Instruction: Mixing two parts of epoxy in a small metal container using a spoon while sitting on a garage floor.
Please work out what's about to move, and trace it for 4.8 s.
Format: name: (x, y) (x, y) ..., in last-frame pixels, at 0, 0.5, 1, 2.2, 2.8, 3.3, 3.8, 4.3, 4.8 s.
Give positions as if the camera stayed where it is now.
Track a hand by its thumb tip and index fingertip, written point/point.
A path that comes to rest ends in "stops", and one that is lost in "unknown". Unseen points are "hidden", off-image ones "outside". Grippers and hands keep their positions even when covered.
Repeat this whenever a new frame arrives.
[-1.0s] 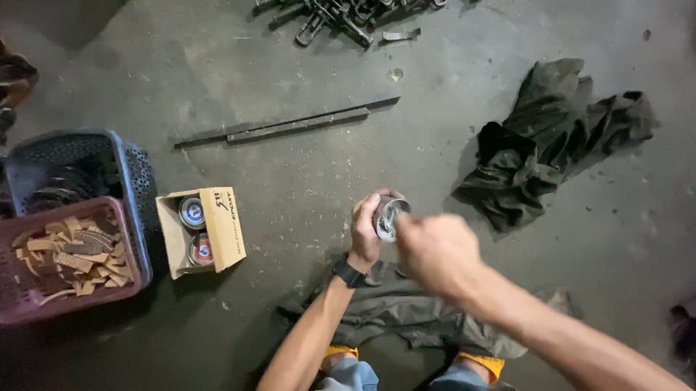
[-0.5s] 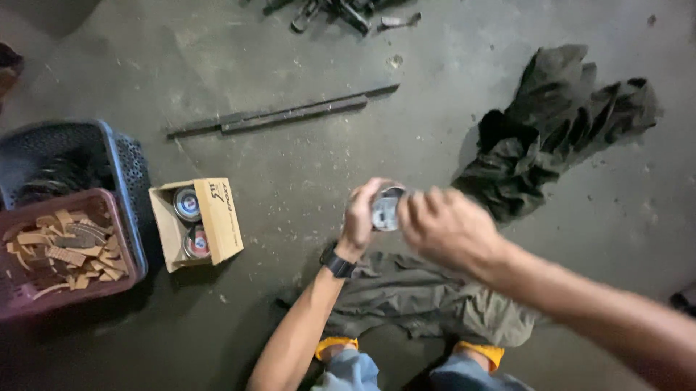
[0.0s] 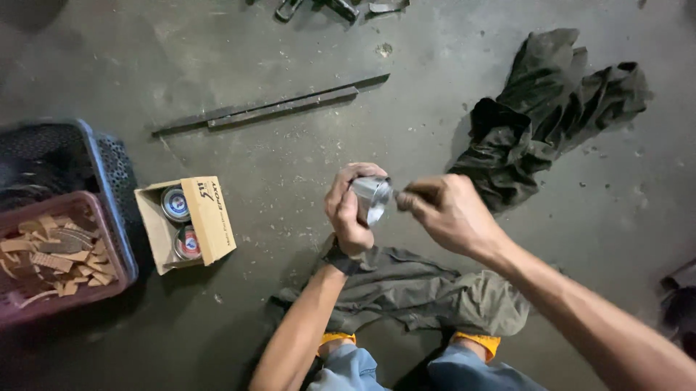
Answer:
metal mixing spoon: (394, 193) (391, 208) (395, 178) (374, 209) (385, 210) (389, 194) (397, 185) (390, 193) (379, 213)
left hand: (352, 192)/(373, 176) (373, 176)/(392, 189) (348, 181)/(365, 166) (340, 171)/(368, 168) (346, 190)/(355, 174) (353, 176)/(378, 178) (354, 178)/(379, 171) (345, 182)/(370, 172) (342, 181)/(369, 174)
right hand: (399, 207)/(402, 213) (415, 215)/(414, 190) (405, 198)/(406, 194) (397, 221)/(397, 205) (390, 213)/(392, 221) (409, 206)/(410, 188) (404, 200)/(410, 199) (404, 209)/(408, 202) (395, 230)/(400, 222)

